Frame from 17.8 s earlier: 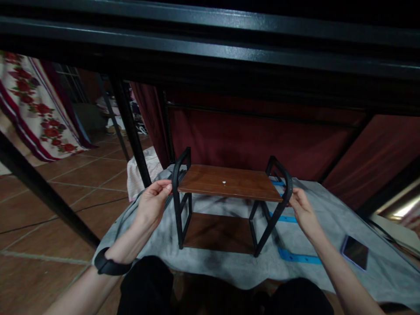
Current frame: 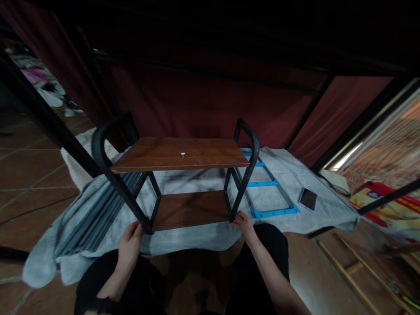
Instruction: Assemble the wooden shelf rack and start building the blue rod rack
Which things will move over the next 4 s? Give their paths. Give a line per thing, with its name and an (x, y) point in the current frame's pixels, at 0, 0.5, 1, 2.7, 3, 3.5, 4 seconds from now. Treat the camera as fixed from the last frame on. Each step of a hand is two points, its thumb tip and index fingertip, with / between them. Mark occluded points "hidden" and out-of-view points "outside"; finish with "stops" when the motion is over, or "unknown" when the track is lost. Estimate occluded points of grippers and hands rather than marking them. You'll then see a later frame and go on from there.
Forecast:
left hand: (144, 224)/(144, 223) (145, 231)/(146, 229) (137, 229)/(137, 225) (138, 237)/(141, 230) (142, 241)/(147, 232) unknown
right hand: (234, 214)/(236, 218) (235, 218)/(236, 220) (241, 220)/(239, 219) (241, 222)/(239, 221) (242, 225)/(239, 223) (248, 229)/(240, 223) (242, 221)/(238, 217)

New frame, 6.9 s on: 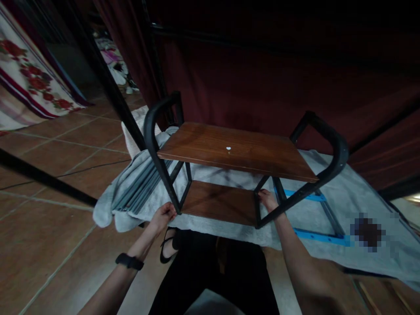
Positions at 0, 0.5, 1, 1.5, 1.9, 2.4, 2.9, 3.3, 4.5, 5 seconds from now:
two-tier wooden shelf rack with black frame: (226, 171) (232, 170) (234, 170) (236, 171) (241, 172) (233, 171) (228, 170) (226, 170) (232, 176) (228, 176)
right hand: (255, 190)/(256, 194) (256, 195)/(259, 197) (262, 222)/(265, 229) (262, 226)/(265, 230) (262, 226)/(264, 229) (262, 223)/(264, 229) (261, 220)/(264, 226) (261, 217)/(264, 225) (256, 192)/(256, 194) unknown

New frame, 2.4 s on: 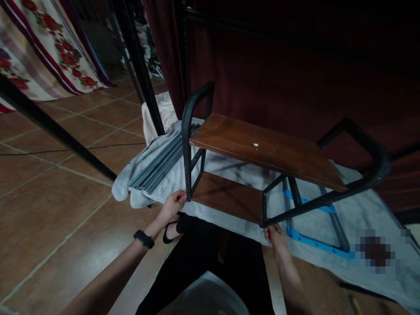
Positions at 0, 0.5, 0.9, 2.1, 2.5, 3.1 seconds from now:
two-tier wooden shelf rack with black frame: (247, 167) (242, 166) (239, 165) (242, 172) (239, 171) (234, 170)
right hand: (267, 222)/(269, 228) (268, 218)/(269, 225) (267, 216)/(269, 224) (265, 192)/(264, 194) unknown

